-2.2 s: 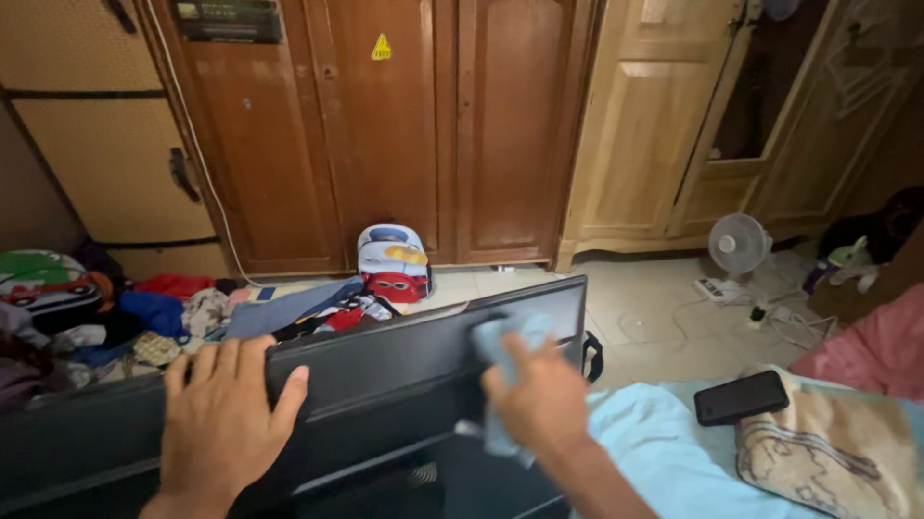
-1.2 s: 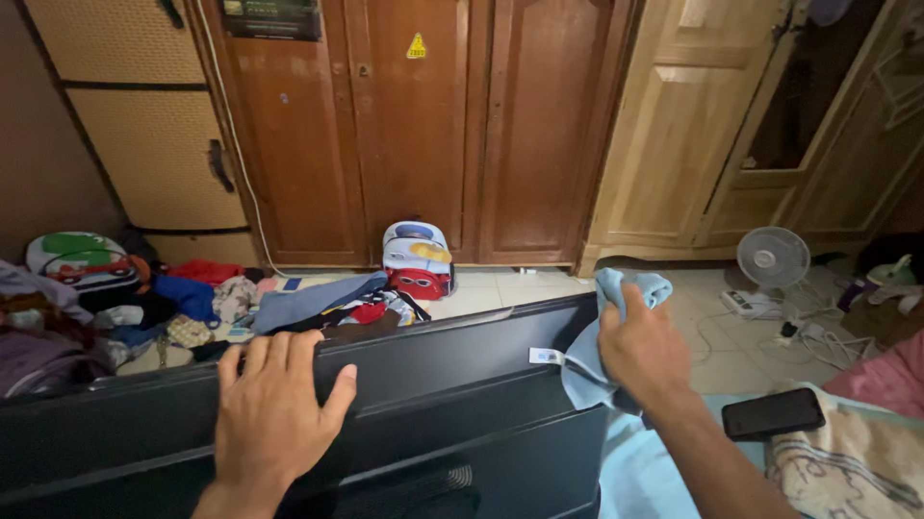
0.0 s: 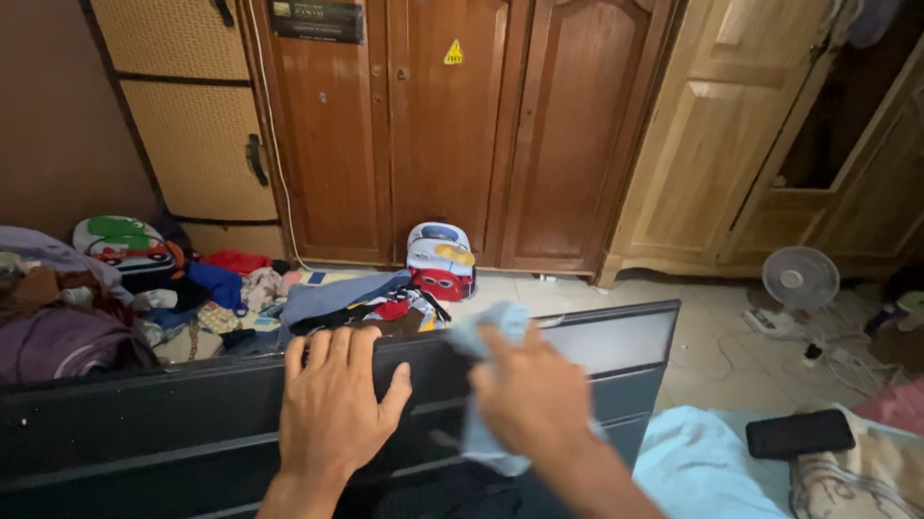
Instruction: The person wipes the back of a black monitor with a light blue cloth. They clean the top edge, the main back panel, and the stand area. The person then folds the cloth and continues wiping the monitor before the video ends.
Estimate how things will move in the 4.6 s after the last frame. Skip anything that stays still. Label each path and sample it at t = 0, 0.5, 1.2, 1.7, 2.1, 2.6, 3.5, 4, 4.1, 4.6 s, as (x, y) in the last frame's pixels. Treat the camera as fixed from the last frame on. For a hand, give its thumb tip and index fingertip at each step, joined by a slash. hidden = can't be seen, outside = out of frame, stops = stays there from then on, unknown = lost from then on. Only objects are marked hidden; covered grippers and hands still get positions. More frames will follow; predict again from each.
light blue cloth: (488, 368) (482, 372) (510, 363) (388, 373) (305, 368) (380, 372) (456, 396) (436, 398) (488, 385) (420, 395)
black monitor: (361, 440) (357, 446) (360, 454) (363, 453) (367, 445) (399, 442) (390, 460) (375, 465) (372, 461) (369, 460)
left hand: (404, 368)/(371, 335) (404, 366)/(370, 335) (365, 374)/(331, 334) (240, 397)/(181, 345) (210, 391)/(153, 346) (166, 386)/(142, 348) (217, 371)/(185, 344) (264, 365)/(224, 335) (262, 363)/(221, 336) (261, 357)/(221, 335)
right hand: (483, 371)/(483, 320) (479, 366)/(492, 324) (502, 359)/(512, 321) (377, 386)/(382, 327) (289, 386)/(296, 331) (361, 386)/(369, 327) (438, 417)/(446, 364) (434, 431)/(424, 371) (485, 408)/(485, 357) (414, 417)/(405, 376)

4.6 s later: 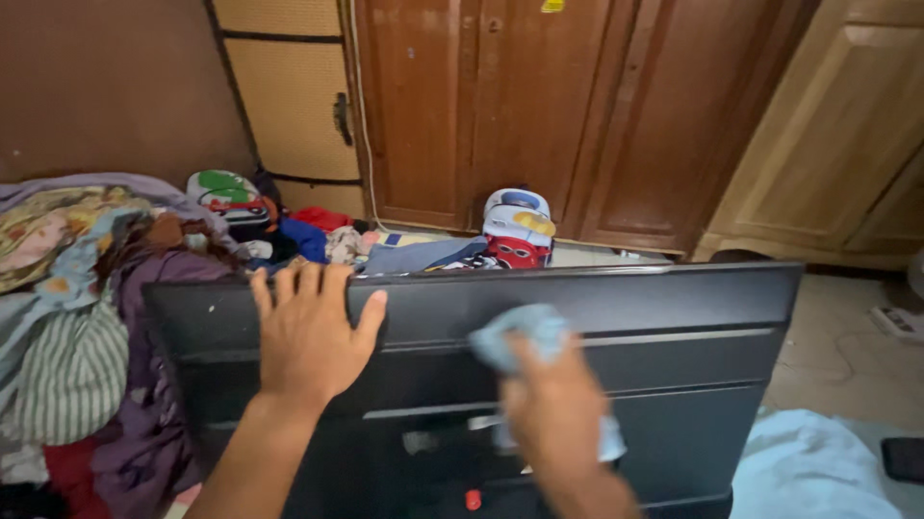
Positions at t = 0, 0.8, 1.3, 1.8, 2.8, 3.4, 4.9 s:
light blue cloth: (523, 353) (612, 367) (695, 368) (689, 361) (702, 369) (650, 379) (621, 390)
black monitor: (469, 407) (483, 400) (488, 401) (486, 393) (470, 394) (468, 399) (466, 413)
left hand: (380, 297)/(346, 273) (445, 296)/(416, 290) (508, 301)/(479, 290) (508, 296)/(479, 284) (471, 297)/(439, 278) (413, 307)/(388, 274) (386, 297)/(371, 275)
right hand: (514, 373)/(510, 332) (595, 383)/(605, 340) (689, 392)/(692, 343) (675, 384)/(680, 349) (671, 368)/(702, 339) (645, 389)/(668, 356) (634, 427)/(607, 375)

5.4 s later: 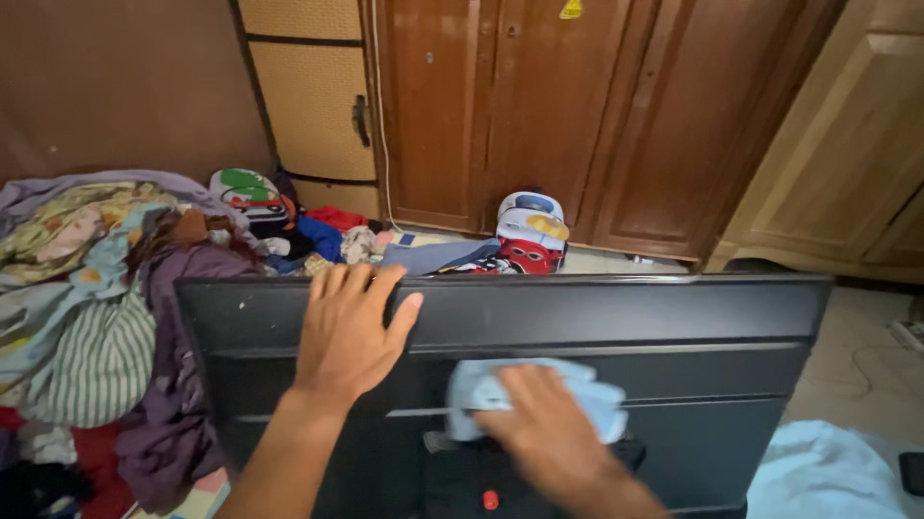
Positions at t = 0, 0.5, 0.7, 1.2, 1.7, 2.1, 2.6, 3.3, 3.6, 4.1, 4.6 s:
light blue cloth: (531, 392) (573, 404) (491, 409) (505, 411) (419, 413) (340, 430) (361, 412) (427, 394) (321, 392) (591, 372) (286, 362)
black monitor: (498, 407) (489, 419) (500, 422) (506, 412) (484, 409) (466, 402) (469, 402) (501, 394) (519, 392) (516, 398) (501, 389)
left hand: (417, 298)/(397, 269) (414, 300)/(396, 272) (414, 307)/(398, 276) (299, 291)/(279, 270) (301, 306)/(279, 274) (284, 295)/(290, 276) (286, 294)/(292, 273) (280, 292)/(287, 268) (286, 293)/(291, 270) (283, 295)/(289, 273) (274, 295)/(285, 269)
right hand: (508, 439)/(480, 411) (544, 451)/(515, 416) (454, 459)/(436, 436) (476, 446)/(444, 410) (389, 463)/(368, 420) (278, 464)/(284, 444) (337, 452)/(327, 406) (427, 417)/(420, 349) (326, 432)/(313, 373) (588, 391)/(591, 340) (276, 395)/(279, 355)

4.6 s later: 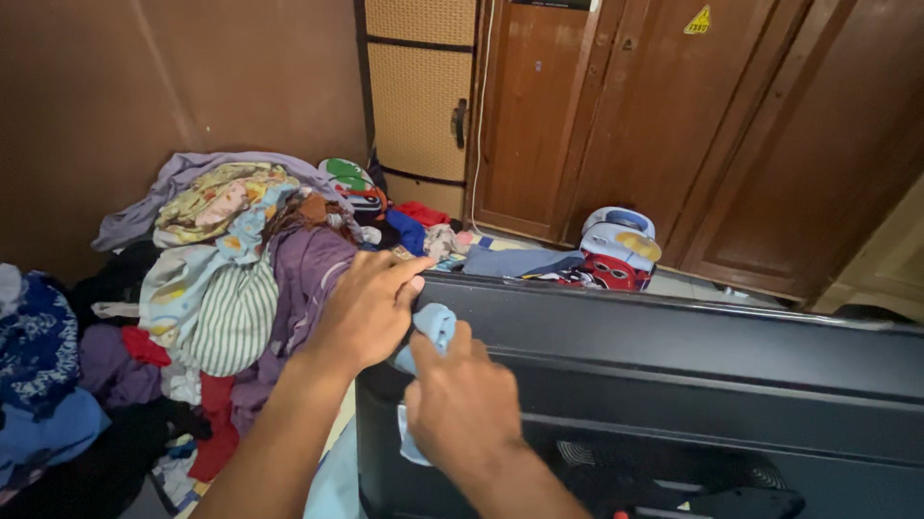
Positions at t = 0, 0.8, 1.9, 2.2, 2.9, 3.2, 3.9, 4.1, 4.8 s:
light blue cloth: (427, 353) (601, 346) (664, 365) (903, 422) outside (847, 387) outside outside (846, 437)
black monitor: (642, 421) (652, 440) (619, 404) (627, 400) (636, 396) (652, 401) (667, 410) (669, 411) (675, 424)
left hand: (418, 285)/(429, 261) (415, 280)/(412, 266) (580, 308)/(566, 283) (578, 306)/(562, 278) (688, 340)/(665, 296) (675, 344)/(648, 298) (660, 344)/(629, 301) (658, 344)/(625, 303) (669, 343)/(638, 299)
right hand: (417, 383)/(421, 345) (601, 339)/(607, 291) (669, 366)/(675, 323) (905, 393)/outside outside (845, 388)/(850, 347) outside outside (831, 454)/(845, 407)

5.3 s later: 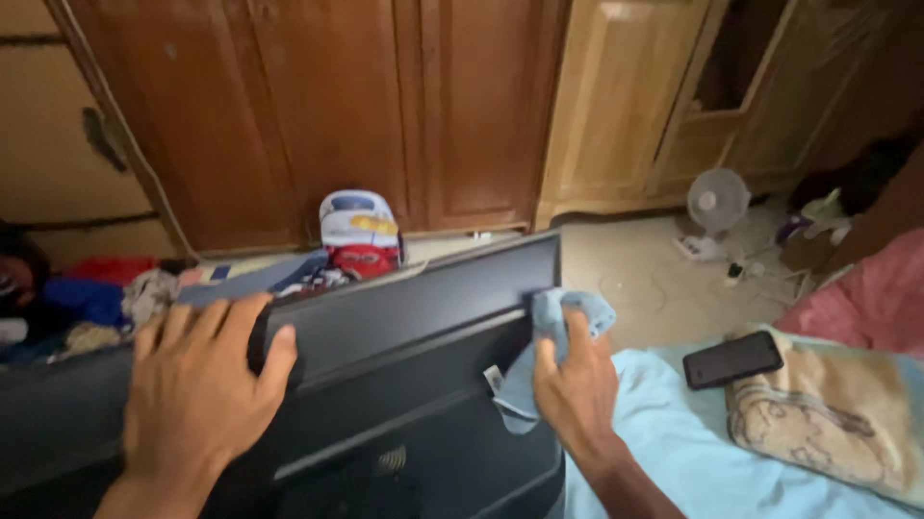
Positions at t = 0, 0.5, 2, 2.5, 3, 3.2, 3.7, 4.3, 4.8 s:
light blue cloth: (549, 346) (526, 366) (455, 399) (518, 338) (525, 327) (508, 321) (512, 302) (526, 320) (532, 378)
black monitor: (318, 411) (321, 418) (319, 403) (318, 405) (310, 407) (310, 407) (298, 404) (325, 398) (325, 397)
left hand: (285, 335)/(254, 303) (286, 332)/(248, 298) (320, 389)/(234, 304) (336, 390)/(247, 303) (334, 394)/(249, 305) (333, 394)/(249, 309) (333, 393)/(246, 311) (328, 390)/(241, 301) (325, 397)/(243, 315)
right hand: (543, 339)/(559, 309) (526, 360)/(544, 320) (454, 425)/(450, 379) (515, 340)/(530, 292) (516, 326)/(525, 288) (495, 310)/(513, 272) (514, 275)/(531, 243) (557, 276)/(562, 269) (558, 342)/(562, 337)

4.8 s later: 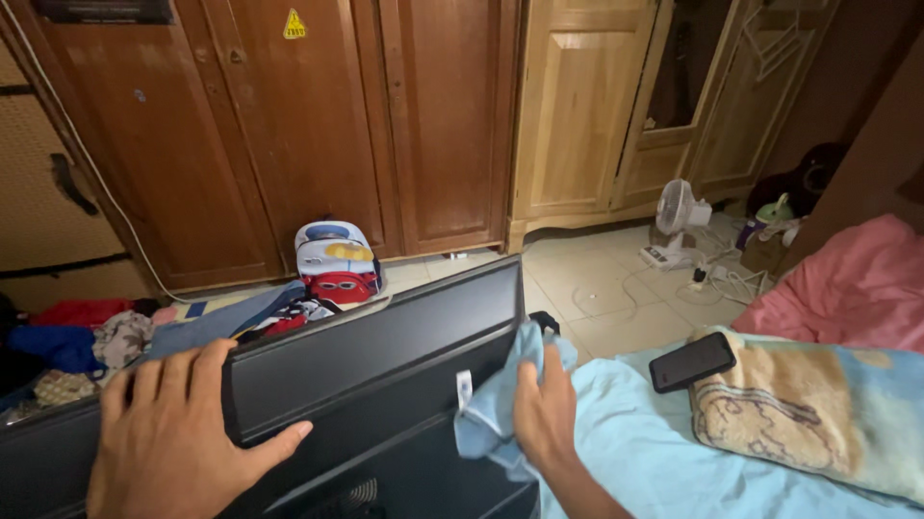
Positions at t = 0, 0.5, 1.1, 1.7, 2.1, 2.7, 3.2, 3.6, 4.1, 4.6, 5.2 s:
light blue cloth: (505, 401) (510, 446) (420, 382) (369, 376) (250, 415) (269, 418) (246, 413) (358, 394) (211, 463) (119, 487) (314, 513)
black monitor: (296, 432) (295, 430) (207, 490) (179, 495) (199, 499) (191, 505) (242, 473) (265, 461) (261, 468) (258, 480) (232, 497)
left hand: (296, 432)/(211, 353) (297, 430)/(210, 343) (260, 404)/(213, 334) (184, 395)/(146, 343) (186, 393)/(155, 344) (176, 401)/(151, 345) outside outside outside outside outside
right hand: (528, 364)/(533, 359) (538, 410)/(550, 392) (406, 394)/(404, 352) (361, 384)/(362, 331) (264, 437)/(246, 389) (283, 446)/(261, 397) (258, 451)/(242, 404) (362, 438)/(344, 393) outside/(144, 500) outside/(133, 492) outside/(305, 494)

